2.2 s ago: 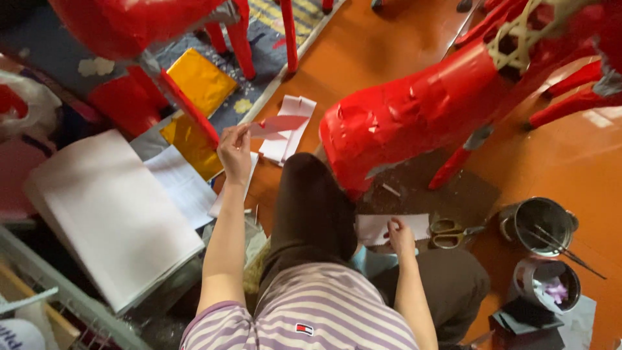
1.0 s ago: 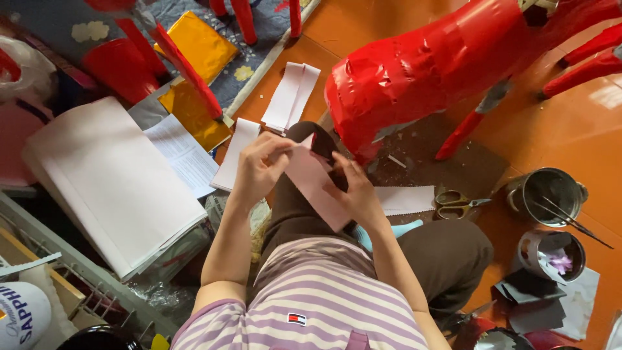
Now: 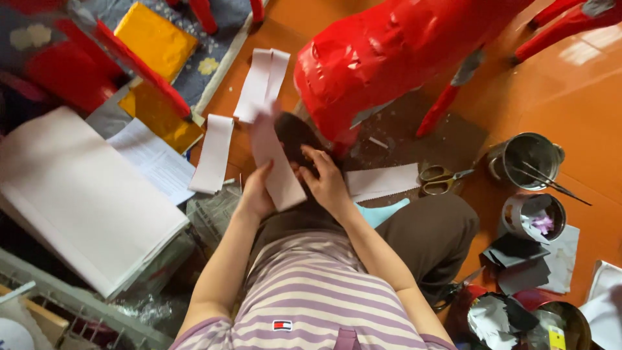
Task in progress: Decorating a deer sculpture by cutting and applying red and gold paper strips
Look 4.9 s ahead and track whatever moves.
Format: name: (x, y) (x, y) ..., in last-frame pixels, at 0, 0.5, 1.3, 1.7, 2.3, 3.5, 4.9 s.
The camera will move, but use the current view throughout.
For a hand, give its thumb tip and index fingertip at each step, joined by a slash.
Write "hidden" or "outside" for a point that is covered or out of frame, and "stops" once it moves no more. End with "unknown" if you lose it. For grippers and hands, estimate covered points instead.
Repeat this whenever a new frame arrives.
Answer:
long red-and-white paper strip with zigzag edge: (275, 163) (261, 156) (282, 167) (287, 164) (286, 168) (273, 175) (266, 175)
left hand: (275, 155)/(277, 160) (261, 145)/(284, 147) (269, 150)/(279, 158) (277, 147)/(283, 149) (276, 150)/(288, 152) (270, 159)/(263, 156) (257, 155)/(274, 162)
right hand: (301, 169)/(303, 146) (291, 182)/(286, 180) (300, 174)/(295, 171) (301, 186)/(302, 185) (300, 193)/(285, 187) (283, 199)/(282, 198) (286, 192)/(279, 191)

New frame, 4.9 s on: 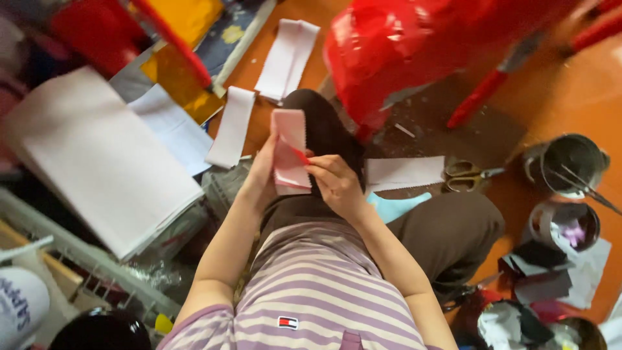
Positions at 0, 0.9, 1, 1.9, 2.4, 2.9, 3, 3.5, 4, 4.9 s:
long red-and-white paper strip with zigzag edge: (291, 152) (319, 154) (330, 158) (345, 161) (333, 176) (362, 176) (367, 174) (419, 167) (447, 170) (424, 185)
left hand: (282, 130)/(299, 140) (281, 186)/(275, 185) (283, 182)/(272, 181) (313, 161)/(326, 156) (362, 158)/(374, 127) (398, 148)/(405, 127) (405, 144)/(410, 126) (444, 130)/(443, 120) (420, 143)/(423, 149) (454, 124)/(462, 141)
right hand: (311, 171)/(304, 169) (427, 152)/(435, 142) (435, 155)/(442, 146) (416, 157)/(418, 152) (378, 161)/(382, 155) (416, 160)/(417, 152) (423, 159)/(423, 152) (469, 140)/(470, 138) (489, 144)/(484, 145) (397, 270)/(389, 268)

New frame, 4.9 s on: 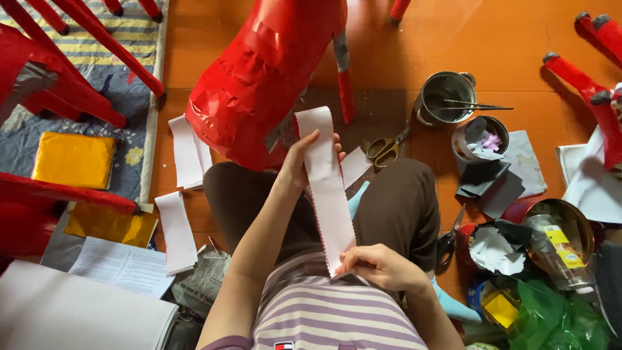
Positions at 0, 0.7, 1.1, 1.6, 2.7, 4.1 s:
long red-and-white paper strip with zigzag edge: (327, 190) (341, 199) (343, 203) (302, 204) (290, 190) (293, 203)
gold-handled scissors: (389, 147) (389, 147) (389, 147) (399, 140) (350, 208) (340, 191)
left hand: (320, 131)/(337, 138) (344, 165)/(363, 154) (332, 155)/(366, 166) (309, 184)/(314, 183) (295, 187)/(286, 162) (299, 201)/(298, 180)
right hand: (347, 270)/(340, 273) (350, 194)/(347, 194) (351, 167)/(350, 169) (378, 143)/(389, 132) (357, 228)/(334, 213) (328, 213)/(325, 191)

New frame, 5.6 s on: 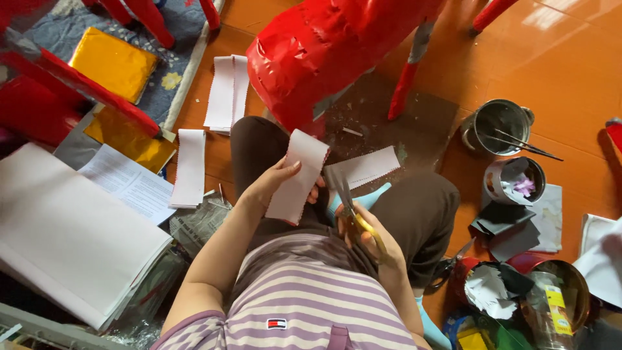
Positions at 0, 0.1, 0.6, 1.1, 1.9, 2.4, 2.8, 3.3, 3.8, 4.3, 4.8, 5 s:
long red-and-white paper strip with zigzag edge: (298, 177) (296, 179) (298, 191) (299, 184) (299, 187) (300, 180) (311, 183) (401, 144) (412, 132) (415, 150) stops
gold-handled scissors: (353, 212) (351, 213) (346, 210) (346, 208) (341, 210) (422, 161) (461, 198) (455, 197) stops
left hand: (301, 166)/(306, 148) (299, 167)/(309, 152) (304, 194)/(308, 199) (306, 190)/(308, 201) (305, 192)/(299, 203) (314, 182)/(315, 179) (342, 174)/(333, 182) (391, 151)/(392, 141) (337, 161)/(342, 144) (329, 164)/(327, 159) (337, 154)/(335, 150) (336, 154)/(334, 150)
right hand: (365, 238)/(335, 212) (366, 235)/(330, 210) (384, 217)/(326, 206) (383, 214)/(325, 204) (353, 204)/(324, 209) (416, 168)/(431, 157) (466, 195)/(467, 193) (419, 147)/(423, 143) (409, 134)/(410, 131) (461, 133)/(461, 135) (509, 149)/(510, 148) (510, 153)/(510, 151)

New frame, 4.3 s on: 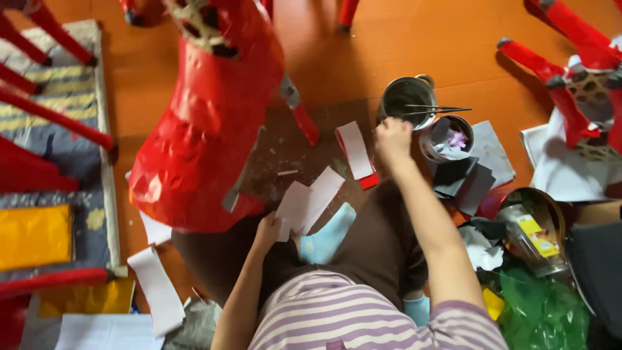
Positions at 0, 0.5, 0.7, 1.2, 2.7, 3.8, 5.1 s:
short red-and-white paper piece: (293, 209) (289, 205) (288, 204) (286, 200) (285, 195) (279, 199) (274, 207)
thin glue brush: (437, 110) (435, 111) (432, 113) (389, 134) (291, 228) (292, 206) hidden
left hand: (282, 218)/(279, 212) (282, 212)/(280, 205) (280, 212)/(279, 205) (283, 213)/(277, 203) (286, 207)/(286, 207) (281, 210)/(279, 209) (286, 225)/(288, 224)
right hand: (379, 133)/(380, 134) (429, 119)/(431, 116) (433, 122)/(432, 119) (389, 156)/(394, 148) (317, 250)/(309, 238) (302, 214)/(293, 201) (371, 143)/(381, 142)

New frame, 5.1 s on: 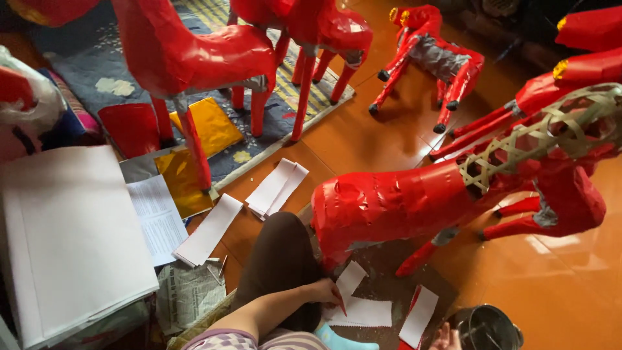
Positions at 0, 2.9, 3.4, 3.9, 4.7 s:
short red-and-white paper piece: (348, 283) (356, 305) (355, 309) (367, 316) (390, 298)
left hand: (341, 305)/(343, 305) (349, 298)/(355, 295) (353, 303)/(360, 301) (369, 313)/(381, 311) (370, 285)/(387, 277)

